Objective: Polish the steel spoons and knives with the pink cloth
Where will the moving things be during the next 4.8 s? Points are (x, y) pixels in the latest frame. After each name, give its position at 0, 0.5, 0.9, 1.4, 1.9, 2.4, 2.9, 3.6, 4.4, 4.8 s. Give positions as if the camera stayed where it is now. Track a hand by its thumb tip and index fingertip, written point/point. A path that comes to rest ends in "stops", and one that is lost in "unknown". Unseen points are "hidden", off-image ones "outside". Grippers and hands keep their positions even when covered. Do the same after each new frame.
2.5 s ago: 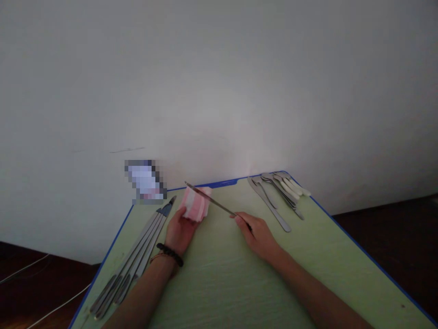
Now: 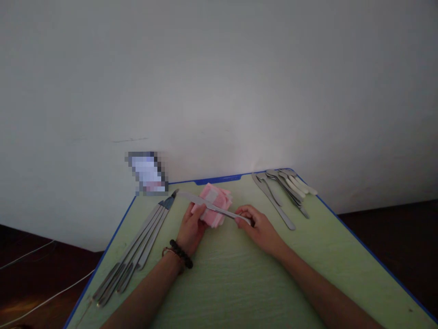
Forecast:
pink striped cloth: (213, 205) (205, 201) (214, 206) (224, 218) (209, 202) (213, 205) (225, 218) (202, 200) (224, 221) (227, 225)
steel table knife: (218, 209) (206, 205) (209, 208) (200, 211) (206, 206) (213, 208) (210, 212) (230, 202) (248, 202) (255, 201)
left hand: (208, 203)/(206, 198) (196, 201)/(199, 195) (205, 203)/(208, 203) (220, 215)/(223, 218) (203, 202)/(203, 205) (210, 205)/(211, 203) (222, 222)/(226, 217) (201, 201)/(200, 195) (218, 219)/(217, 202) (219, 221)/(222, 206)
right hand: (236, 218)/(234, 215) (240, 211)/(243, 227) (237, 214)/(245, 231) (231, 219)/(243, 236) (239, 214)/(242, 227) (237, 219)/(230, 216) (232, 221)/(235, 227) (254, 206)/(259, 218) (259, 214)/(254, 206) (263, 213)/(255, 206)

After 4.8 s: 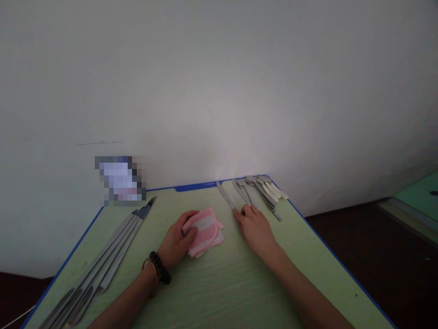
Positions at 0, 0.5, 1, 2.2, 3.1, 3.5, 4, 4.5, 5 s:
pink striped cloth: (205, 232) (205, 232) (204, 232) (205, 232) (192, 229) (189, 234) (201, 216) (209, 204) (204, 218)
steel table knife: (233, 207) (242, 206) (243, 206) (241, 200) (245, 208) stops
steel table knife: (123, 246) (123, 246) (123, 246) (123, 246) (123, 246) (116, 248) (152, 221) (157, 221) (180, 231)
left hand: (197, 229)/(200, 213) (195, 228)/(199, 214) (195, 228)/(199, 213) (195, 228)/(199, 213) (182, 220)/(186, 213) (163, 229)/(155, 222) (169, 231)/(173, 215) (162, 232)/(166, 219) (156, 247)/(181, 227)
right hand: (240, 218)/(233, 211) (244, 215)/(241, 211) (247, 214)/(245, 212) (235, 212)/(240, 200) (197, 217)/(198, 215) (194, 221)/(196, 219) (206, 205)/(210, 210) (211, 203)/(206, 198) (209, 207)/(202, 203)

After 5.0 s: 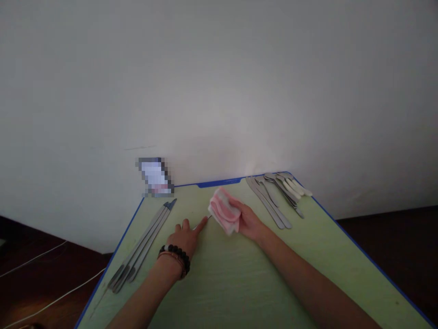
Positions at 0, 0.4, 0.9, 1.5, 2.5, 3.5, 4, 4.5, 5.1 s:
pink striped cloth: (224, 211) (231, 196) (227, 196) (217, 203) (226, 203) (219, 209) (214, 215) (212, 219) (211, 220)
steel table knife: (204, 222) (200, 214) (197, 206) (203, 206) (225, 208) (221, 207) (218, 209) (218, 205) (218, 205)
left hand: (185, 233)/(204, 218) (195, 224)/(198, 220) (191, 216)/(194, 215) (197, 220)/(198, 211) (214, 237)/(219, 236) (214, 234)/(213, 244) (212, 234)/(213, 242) (213, 234)/(214, 241) (211, 232)/(208, 244)
right hand: (228, 201)/(223, 197) (238, 192)/(231, 189) (228, 198)/(231, 193) (231, 195)/(220, 200) (230, 193)/(225, 193) (220, 207)/(217, 205) (210, 225)/(209, 216) (208, 228)/(208, 219) (209, 226)/(209, 227)

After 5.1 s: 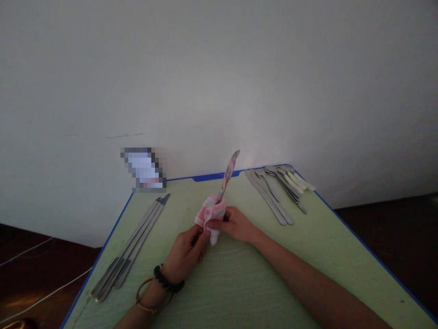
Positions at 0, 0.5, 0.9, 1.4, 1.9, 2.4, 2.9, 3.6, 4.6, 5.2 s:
pink striped cloth: (210, 218) (213, 216) (215, 213) (215, 208) (227, 194) (217, 205) (222, 200) (221, 201) stops
steel table knife: (218, 201) (218, 203) (219, 206) (217, 205) (216, 211) (213, 208) (219, 210) stops
left hand: (210, 231)/(207, 244) (211, 235)/(210, 252) (212, 233)/(206, 253) (208, 230)/(210, 237) (201, 222)/(214, 227) (203, 224)/(207, 212) (193, 224)/(193, 211) (180, 219)/(170, 206) (181, 218)/(167, 205) (187, 221)/(188, 207)
right hand: (208, 225)/(207, 226) (212, 217)/(211, 220) (214, 213)/(212, 216) (216, 209)/(213, 211) (228, 190)/(227, 188) (218, 204)/(216, 201) (222, 196)/(220, 194) (221, 198)/(220, 197) (220, 200)/(218, 199) (220, 200)/(216, 199)

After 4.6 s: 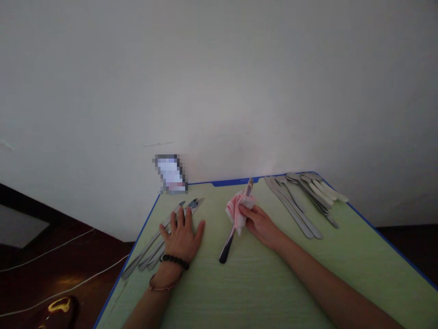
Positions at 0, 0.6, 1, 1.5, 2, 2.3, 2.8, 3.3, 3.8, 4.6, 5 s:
pink striped cloth: (239, 209) (238, 210) (243, 205) (248, 202) (248, 202) (245, 203) (243, 206) (245, 205) (235, 215) (231, 222) (228, 224)
steel table knife: (237, 219) (237, 219) (239, 215) (239, 216) (239, 217) (237, 216) (242, 215) (244, 214) (240, 209) stops
bunch of steel knives: (162, 238) (163, 238) (171, 235) stops
left hand: (201, 221)/(189, 209) (207, 225)/(207, 212) (228, 242)/(232, 233) (226, 238)/(229, 234) (227, 239)/(231, 230) (222, 237)/(227, 223) (223, 244)/(234, 227) (231, 245)/(230, 232) (231, 243)/(226, 249) (230, 245)/(231, 246) (228, 243)/(229, 245)
right hand: (240, 206)/(237, 205) (240, 207)/(236, 205) (242, 205)/(240, 202) (250, 194)/(248, 195) (252, 194)/(250, 193) (252, 196)/(249, 193) (246, 199)/(245, 198) (249, 197)/(244, 196) (238, 215)/(234, 212) (234, 231)/(231, 225) (233, 237)/(230, 229)

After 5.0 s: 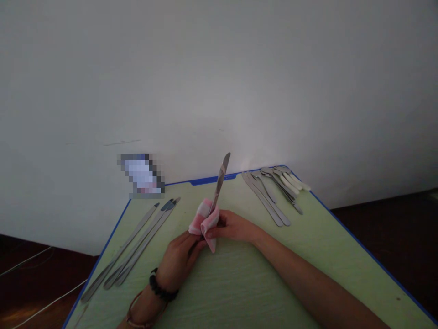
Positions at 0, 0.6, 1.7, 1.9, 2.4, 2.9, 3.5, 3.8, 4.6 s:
pink striped cloth: (204, 222) (203, 223) (203, 223) (203, 222) (205, 218) (211, 213) (211, 213) (212, 216) (221, 203)
steel table knife: (214, 205) (214, 206) (214, 206) (216, 206) (217, 201) (219, 195) (219, 194) (218, 198) (221, 210)
left hand: (205, 241)/(206, 243) (205, 243)/(205, 243) (203, 240)/(202, 245) (201, 238)/(201, 242) (202, 231)/(202, 238) (214, 225)/(210, 236) (215, 224)/(212, 233) (216, 228)/(209, 240) (217, 233)/(209, 245)
right hand: (208, 235)/(206, 227) (205, 237)/(203, 228) (204, 236)/(202, 229) (204, 234)/(201, 228) (206, 220)/(204, 220) (214, 212)/(212, 215) (212, 212)/(211, 214) (209, 211)/(210, 217) (226, 191)/(220, 196)

